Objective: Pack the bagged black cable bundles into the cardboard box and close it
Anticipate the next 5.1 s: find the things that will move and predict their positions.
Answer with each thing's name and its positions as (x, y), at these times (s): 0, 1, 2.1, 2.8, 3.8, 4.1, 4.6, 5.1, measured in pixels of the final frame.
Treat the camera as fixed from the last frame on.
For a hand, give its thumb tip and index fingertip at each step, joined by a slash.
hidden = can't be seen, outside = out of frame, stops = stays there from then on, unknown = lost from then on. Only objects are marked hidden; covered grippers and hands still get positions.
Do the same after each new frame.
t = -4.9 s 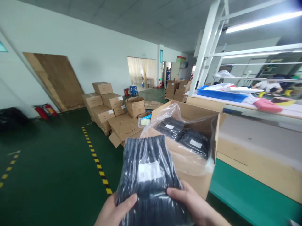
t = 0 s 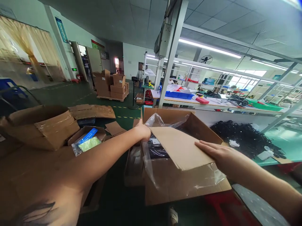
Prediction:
flat cardboard sheet: (182, 147) (175, 146) (187, 139) (195, 133) (189, 133) (189, 133) (172, 140) (181, 136)
clear plastic box liner: (177, 173) (177, 173) (177, 173) (192, 140) (190, 154) (187, 153) (181, 158) (187, 155)
right hand: (215, 157)/(194, 144) (170, 154)/(164, 147) (164, 142)/(163, 135) (173, 138)/(171, 137) (193, 135)/(195, 133) (186, 126)/(188, 126) (182, 139)/(185, 139) (155, 124)/(153, 113)

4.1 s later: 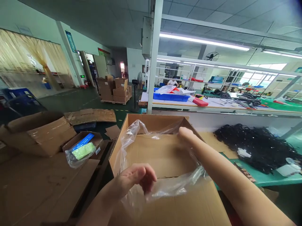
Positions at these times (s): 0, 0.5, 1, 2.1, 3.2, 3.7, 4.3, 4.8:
clear plastic box liner: (163, 179) (165, 176) (161, 182) (160, 173) (157, 153) (154, 152) (157, 156) (163, 150)
large cardboard box: (163, 169) (163, 169) (163, 169) (163, 169) (163, 169) (163, 169) (163, 169) (167, 164)
left hand: (147, 164)/(155, 178) (174, 171)/(171, 154) (176, 197)/(174, 177) outside/(151, 203) (150, 135)/(148, 133) (165, 151)/(163, 142) (161, 156)/(160, 144) (151, 171)/(146, 160)
right hand: (177, 134)/(180, 134) (171, 151)/(175, 151) (135, 135)/(133, 121) (169, 145)/(165, 147) (177, 141)/(175, 142) (172, 126)/(176, 120) (172, 150)/(168, 148) (176, 163)/(174, 154)

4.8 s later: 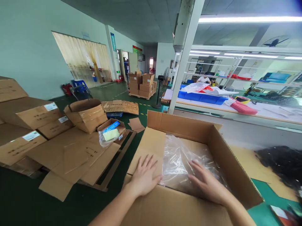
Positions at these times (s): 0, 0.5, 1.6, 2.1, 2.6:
large cardboard box: (182, 173) (175, 174) (175, 173) (179, 162) (178, 159)
left hand: (163, 176)/(159, 161) (161, 175)/(159, 160) (123, 189)/(130, 175) (145, 152)/(136, 143) (144, 150)/(141, 145)

